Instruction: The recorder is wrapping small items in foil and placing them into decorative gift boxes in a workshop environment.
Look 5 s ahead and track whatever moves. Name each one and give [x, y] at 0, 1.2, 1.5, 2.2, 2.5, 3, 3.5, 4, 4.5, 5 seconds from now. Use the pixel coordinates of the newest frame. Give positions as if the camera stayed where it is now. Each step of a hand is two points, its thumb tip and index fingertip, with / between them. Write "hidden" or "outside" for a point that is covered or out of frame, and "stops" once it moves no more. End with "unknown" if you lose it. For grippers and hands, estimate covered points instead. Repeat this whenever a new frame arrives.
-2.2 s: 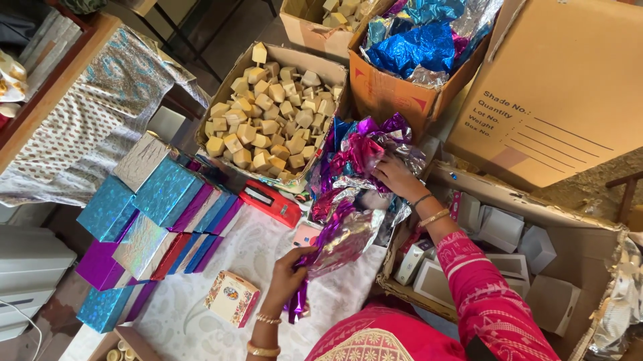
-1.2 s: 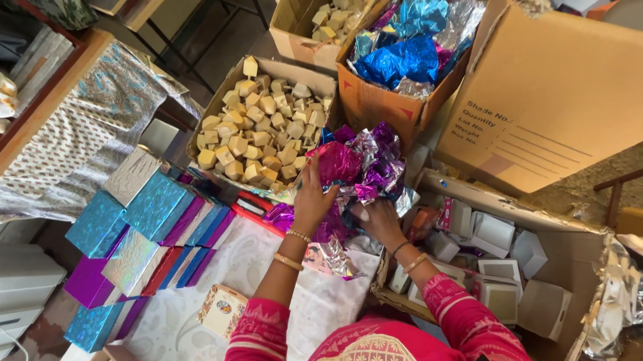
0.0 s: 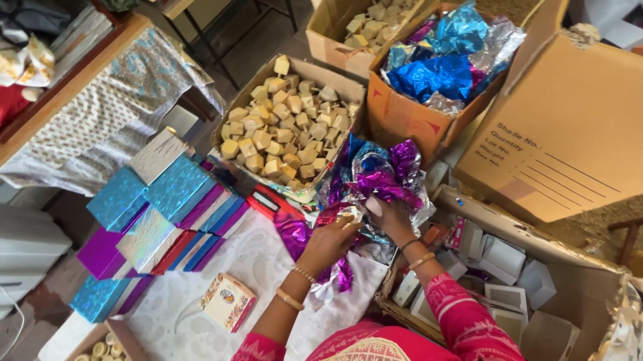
purple and silver foil sheet: [313, 251] [262, 360] outside outside [244, 359] [237, 348] [242, 339] [245, 340] [238, 335] [246, 334]
pale pink round stone: [374, 206] [375, 222] stops
left hand: [351, 239]/[360, 225] outside/[236, 360] outside [230, 360]/[224, 357] [225, 355]/[219, 353] [227, 346]/[224, 349] [235, 344]/[236, 347] outside/[227, 358] [268, 338]/[250, 314] [276, 339]/[255, 318]
right hand: [370, 214]/[371, 193] [266, 307]/[267, 302] [254, 323]/[259, 313] [255, 313]/[263, 291] [273, 324]/[279, 326] [254, 318]/[247, 307] [253, 315]/[247, 319] [261, 300]/[248, 299] [258, 312]/[248, 288] [266, 306]/[261, 300]

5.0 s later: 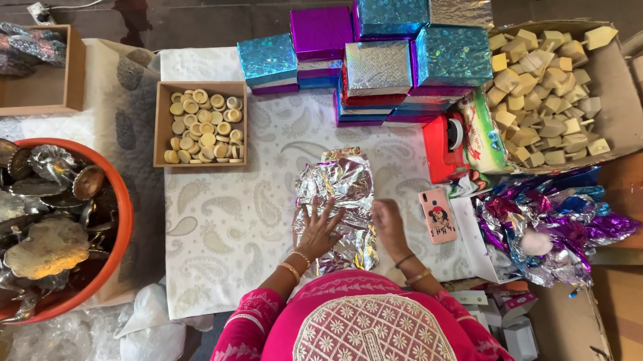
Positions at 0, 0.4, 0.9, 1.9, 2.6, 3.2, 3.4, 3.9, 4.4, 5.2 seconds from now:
small floral gift box: [344, 153] [344, 153] [344, 153] [344, 153] [342, 156] [401, 184] [355, 187] [332, 205] stops
left hand: [346, 235]/[345, 206] [318, 206]/[305, 191] [288, 169]/[287, 172] [336, 219]/[337, 196] [337, 220]/[336, 197] [342, 211]/[333, 186] [332, 222]/[324, 211] [316, 244]/[313, 229] [305, 246]/[305, 233] [306, 175]/[289, 164]
right hand: [372, 210]/[373, 202] [334, 197]/[337, 168] [336, 192]/[339, 161] [355, 183]/[365, 161] [360, 184]/[358, 176] [414, 201]/[421, 187] [364, 207]/[374, 186] [348, 222]/[337, 215] [370, 229]/[377, 213] [354, 177]/[366, 160]

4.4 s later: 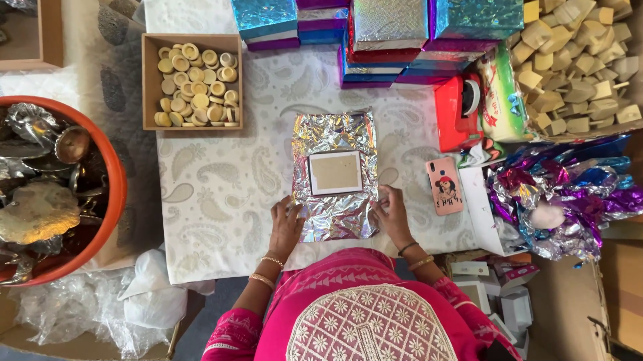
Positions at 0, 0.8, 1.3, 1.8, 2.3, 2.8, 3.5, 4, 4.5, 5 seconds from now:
purple and silver foil sheet: [335, 178] [333, 180] [335, 197] [335, 197] [335, 189] [335, 179] stops
left hand: [303, 219]/[302, 205] [304, 143]/[286, 131] [296, 166]/[299, 160] [329, 200]/[335, 165] [321, 190]/[332, 171] [326, 186]/[334, 166] [326, 186]/[333, 167] [325, 186]/[333, 168] [329, 185]/[330, 174] [287, 147]/[289, 129]
right hand: [371, 202]/[379, 186] [355, 146]/[370, 127] [365, 159]/[368, 153] [369, 172]/[371, 164] [373, 153]/[365, 145] [386, 146]/[381, 138] [367, 172]/[361, 163] [369, 171]/[367, 166] [345, 180]/[333, 166] [344, 186]/[333, 167]

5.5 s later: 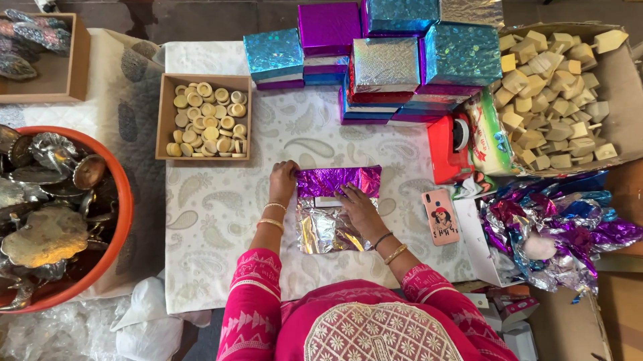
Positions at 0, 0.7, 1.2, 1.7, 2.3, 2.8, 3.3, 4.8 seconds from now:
purple and silver foil sheet: [338, 208] [335, 204] [335, 204] [335, 200] [335, 189] stops
small floral gift box: [331, 201] [336, 200] [342, 200] [342, 200] [335, 191] stops
left hand: [291, 171]/[296, 167] [321, 211]/[330, 194] [325, 212]/[332, 197] [328, 213]/[332, 202] [333, 214]/[329, 192] [304, 201]/[303, 197] [320, 205]/[326, 197] [333, 198]/[332, 180]
right hand: [345, 213]/[335, 193] [345, 210]/[340, 200] [341, 252]/[335, 235] [354, 225]/[350, 216] [351, 186]/[349, 180] [347, 182]/[350, 179] [341, 183]/[349, 179] [376, 179]/[377, 175]

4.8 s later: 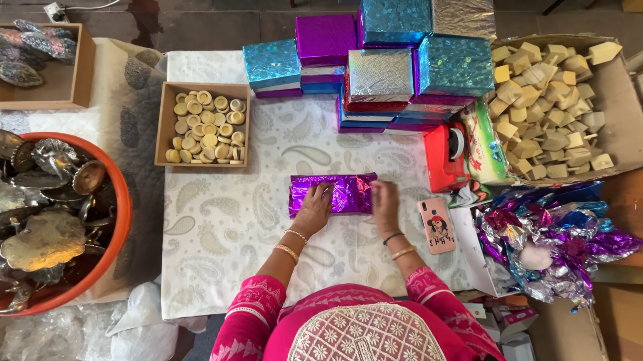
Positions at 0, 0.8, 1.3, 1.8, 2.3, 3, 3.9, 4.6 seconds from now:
right hand: [375, 186]/[376, 182] [339, 199]/[342, 181] [346, 191]/[354, 175] [466, 173]/[466, 166] [460, 168]/[459, 168] [453, 185]/[459, 179] [337, 182]/[340, 180] [334, 179]/[335, 170]

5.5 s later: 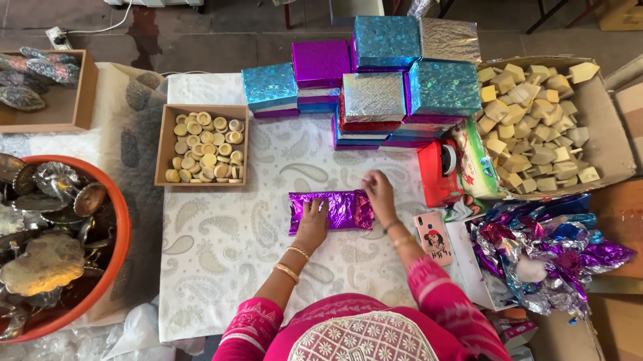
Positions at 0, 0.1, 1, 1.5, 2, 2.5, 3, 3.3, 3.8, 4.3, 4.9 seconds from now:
left hand: [327, 221]/[327, 200] [326, 217]/[325, 199] [327, 224]/[314, 206] [323, 222]/[312, 201] [326, 216]/[317, 201] [325, 213]/[319, 206] [328, 213]/[321, 210] [333, 236]/[339, 222] [337, 227]/[339, 211] [339, 228]/[342, 213] [338, 227]/[340, 206]
right hand: [359, 183]/[362, 180] [371, 196]/[372, 200] [349, 212]/[353, 200] [338, 213]/[340, 191] [338, 212]/[340, 196] [339, 209]/[342, 200] [337, 209]/[342, 202] [338, 209]/[342, 201] [349, 205]/[349, 197] [351, 207]/[362, 193] [348, 211]/[353, 199]

